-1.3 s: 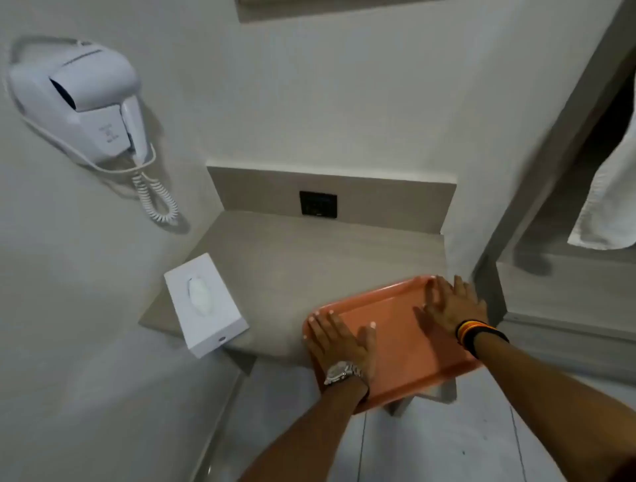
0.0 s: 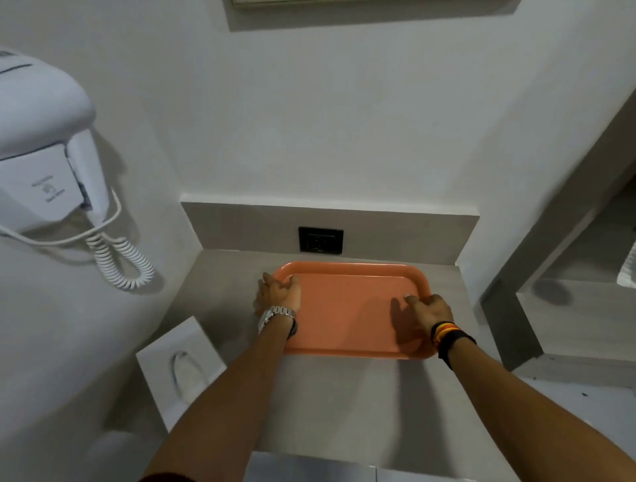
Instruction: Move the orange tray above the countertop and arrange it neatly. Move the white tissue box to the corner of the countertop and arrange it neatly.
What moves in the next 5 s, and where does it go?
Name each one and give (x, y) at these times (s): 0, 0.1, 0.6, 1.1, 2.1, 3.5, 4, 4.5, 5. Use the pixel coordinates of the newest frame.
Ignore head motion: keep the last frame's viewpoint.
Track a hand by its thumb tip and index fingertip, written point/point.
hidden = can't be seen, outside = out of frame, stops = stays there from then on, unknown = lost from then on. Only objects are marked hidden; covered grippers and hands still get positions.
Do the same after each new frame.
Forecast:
orange tray: (351, 309) (348, 305) (350, 305) (351, 295) stops
white tissue box: (187, 376) (187, 376) (187, 376) (187, 376) (203, 382) (196, 290) (185, 289) (182, 283) (182, 283)
left hand: (293, 277)/(265, 276) (292, 273)/(263, 268) (301, 291)/(275, 273) (324, 362)/(305, 329) (206, 366)/(168, 356) (183, 300)/(185, 292) (194, 329)/(180, 308) (224, 352)/(204, 319) (223, 343)/(200, 311)
right hand: (407, 294)/(419, 303) (404, 292)/(416, 300) (403, 300)/(421, 295) (362, 375)/(376, 338) (251, 350)/(260, 315) (197, 291)/(213, 288) (213, 336)/(225, 309) (238, 390)/(251, 351) (239, 388)/(251, 350)

